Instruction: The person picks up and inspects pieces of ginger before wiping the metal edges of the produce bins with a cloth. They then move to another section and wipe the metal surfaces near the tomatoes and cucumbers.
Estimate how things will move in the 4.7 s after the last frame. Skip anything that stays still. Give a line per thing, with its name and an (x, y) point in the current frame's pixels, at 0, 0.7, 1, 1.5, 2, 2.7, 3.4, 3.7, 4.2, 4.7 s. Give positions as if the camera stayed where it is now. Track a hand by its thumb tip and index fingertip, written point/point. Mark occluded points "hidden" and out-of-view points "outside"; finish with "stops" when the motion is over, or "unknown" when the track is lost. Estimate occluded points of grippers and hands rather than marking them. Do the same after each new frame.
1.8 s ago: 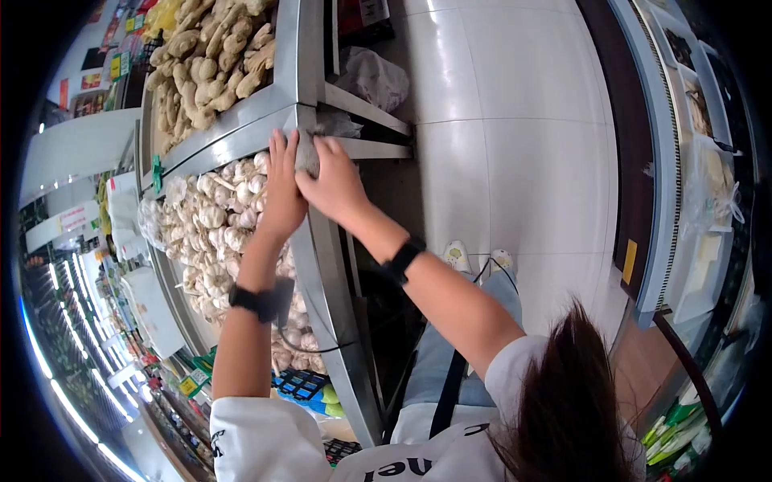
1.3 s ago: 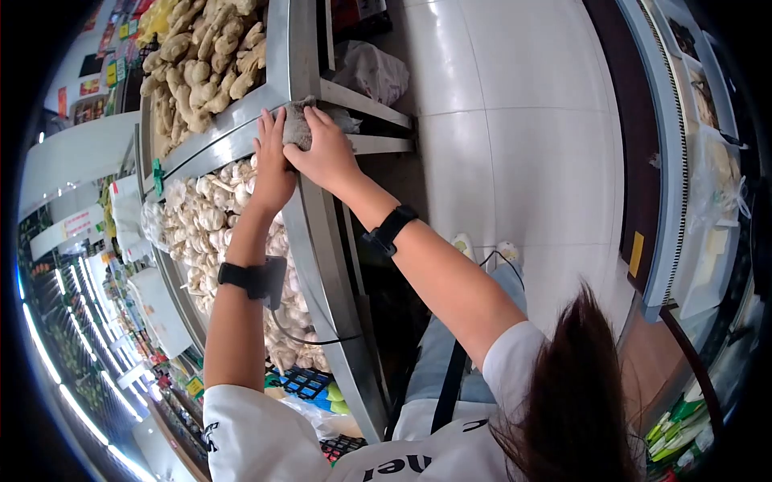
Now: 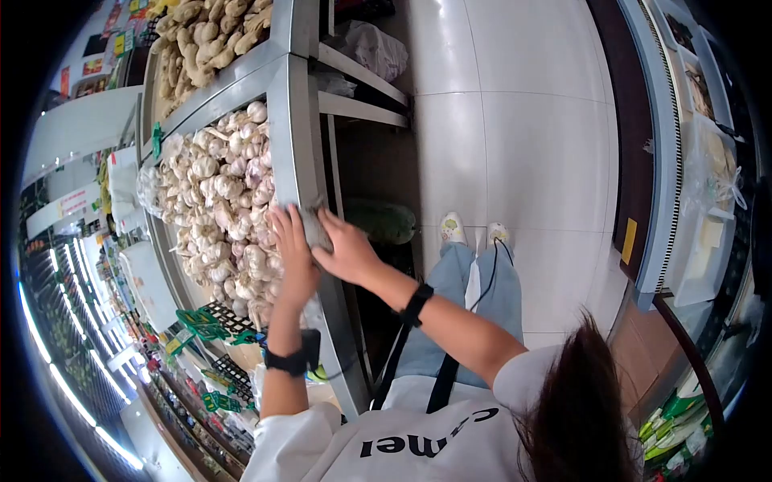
gray cleaning cloth: (316, 225) (313, 186) (334, 290) (322, 232) (321, 228) (326, 237) (324, 253) (323, 249) (318, 235) (338, 284)
left hand: (304, 246)/(290, 201) (284, 230)/(288, 191) (324, 325)/(311, 297) (318, 273)/(296, 238) (317, 268)/(295, 233) (323, 281)/(304, 240) (328, 296)/(305, 258) (328, 299)/(306, 260) (317, 291)/(302, 245) (332, 330)/(313, 296)
right hand: (317, 244)/(323, 204) (306, 213)/(310, 171) (332, 315)/(326, 277) (321, 257)/(321, 212) (320, 249)/(319, 212) (331, 257)/(325, 227) (334, 272)/(321, 243) (335, 263)/(321, 236) (329, 249)/(318, 222) (339, 305)/(327, 277)

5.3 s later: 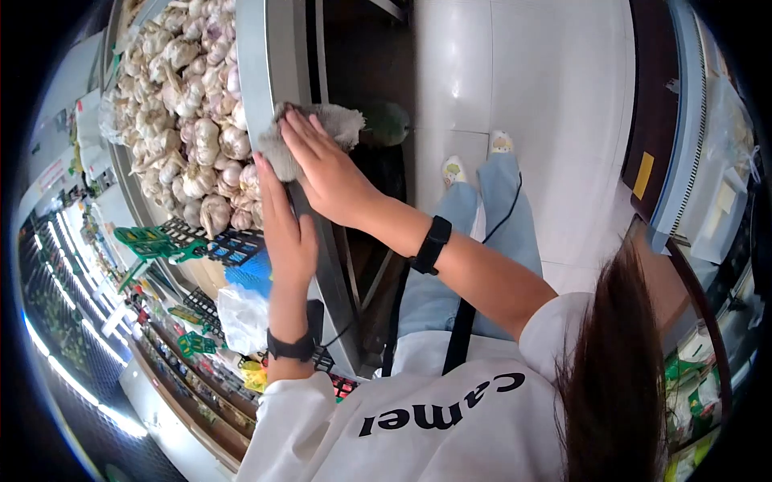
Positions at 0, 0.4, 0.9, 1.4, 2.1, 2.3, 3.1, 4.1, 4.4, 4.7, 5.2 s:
gray cleaning cloth: (304, 135) (324, 237) (303, 147) (305, 178) (312, 198) (303, 139) (313, 184) (317, 176) (308, 163) (313, 187) (316, 155)
left hand: (299, 211)/(265, 155) (324, 289)/(293, 248) (297, 211)/(263, 160) (302, 231)/(270, 182) (311, 251)/(286, 197) (300, 206)/(277, 137) (307, 229)/(281, 170) (301, 222)/(276, 162) (303, 224)/(271, 163) (304, 233)/(281, 177) (297, 206)/(274, 148)
right hand: (301, 164)/(287, 119) (327, 262)/(312, 231) (304, 173)/(287, 133) (315, 199)/(301, 159) (320, 217)/(316, 177) (311, 167)/(308, 124) (318, 207)/(315, 162) (317, 197)/(313, 155) (313, 180)/(305, 138) (322, 204)/(312, 168) (310, 185)/(309, 137)

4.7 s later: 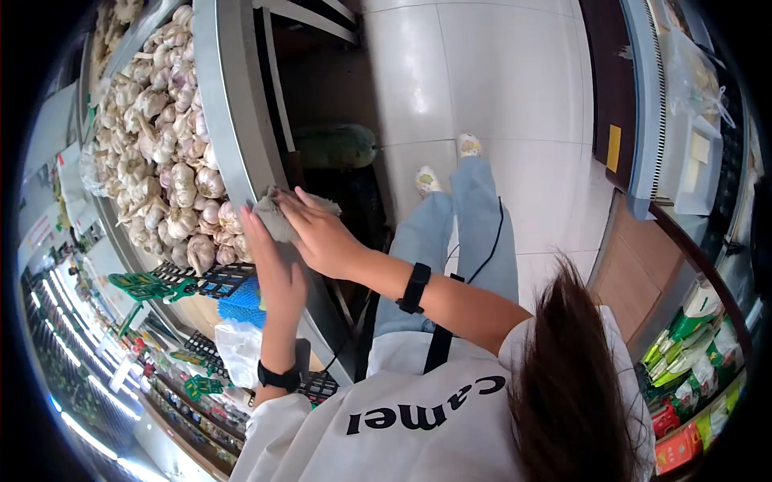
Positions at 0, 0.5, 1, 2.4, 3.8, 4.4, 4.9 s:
gray cleaning cloth: (285, 213) (283, 184) (291, 233) (331, 311) (327, 307) (312, 262) (336, 321)
left hand: (283, 258)/(253, 208) (273, 234)/(243, 182) (290, 273)/(256, 240) (337, 338)/(308, 323) (331, 335)/(304, 315) (316, 308)/(288, 283) (338, 350)/(312, 334)
right hand: (294, 228)/(281, 196) (282, 212)/(274, 168) (291, 264)/(282, 212) (335, 335)/(313, 307) (328, 328)/(315, 296) (307, 281)/(293, 247) (336, 341)/(322, 312)

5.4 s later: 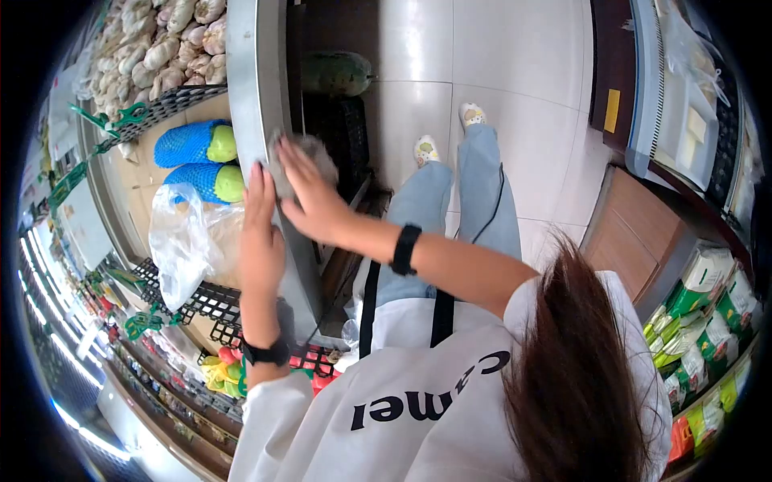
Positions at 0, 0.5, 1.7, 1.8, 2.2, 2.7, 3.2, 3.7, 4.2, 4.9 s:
gray cleaning cloth: (302, 163) (327, 255) (393, 225) (418, 202) (583, 182) (542, 209) (511, 232) (480, 281) (363, 302) (321, 231)
left hand: (266, 226)/(267, 168) (301, 296)/(302, 264) (387, 248)/(382, 232) (422, 224)/(417, 204) (584, 203)/(586, 185) (534, 224)/(540, 203) (494, 235)/(497, 221) (469, 290)/(472, 281) (366, 330)/(355, 319) (318, 273)/(302, 250)
right hand: (288, 196)/(283, 141) (322, 281)/(300, 251) (394, 235)/(378, 204) (426, 211)/(418, 178) (581, 190)/(582, 165) (545, 208)/(544, 182) (504, 242)/(513, 212) (473, 285)/(483, 258) (365, 309)/(356, 286) (316, 249)/(298, 220)

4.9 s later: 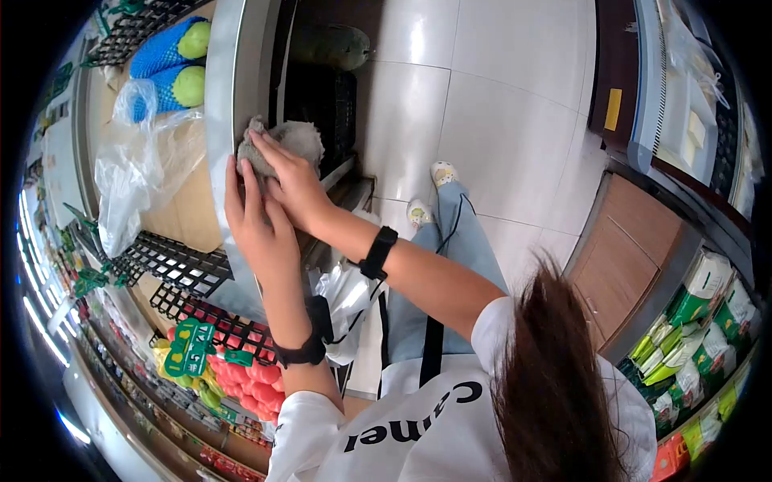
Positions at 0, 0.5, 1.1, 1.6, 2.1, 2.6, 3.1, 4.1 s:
gray cleaning cloth: (280, 147) (283, 162) (275, 183) (291, 175) (291, 144) (297, 108) (295, 127) (300, 81)
left hand: (264, 195)/(248, 155) (262, 210)/(245, 165) (266, 237)/(251, 205) (317, 226)/(275, 211) (329, 182)/(274, 186) (333, 146)/(274, 146) (335, 167)/(275, 166) (336, 113)/(277, 115)
right hand: (270, 173)/(254, 125) (277, 192)/(258, 145) (271, 211)/(250, 170) (277, 210)/(261, 183) (276, 181)/(263, 160) (273, 138)/(261, 110) (275, 158)/(261, 134) (277, 113)/(262, 90)

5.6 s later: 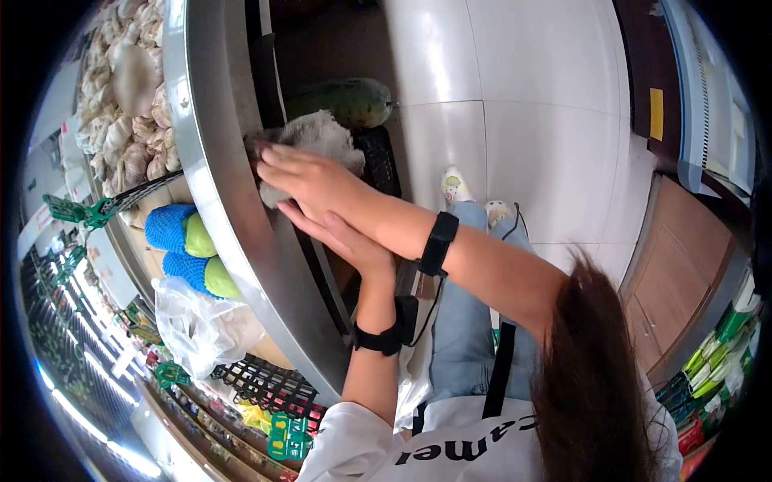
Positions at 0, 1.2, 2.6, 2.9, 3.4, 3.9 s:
gray cleaning cloth: (309, 149) (320, 158) (283, 31) outside outside outside
left hand: (325, 205)/(281, 201) (328, 215)/(284, 205) (275, 63)/(261, 79) outside outside/(274, 32) outside
right hand: (281, 190)/(260, 162) (289, 197)/(272, 164) (259, 68)/(239, 48) outside (262, 17)/(237, 5) outside

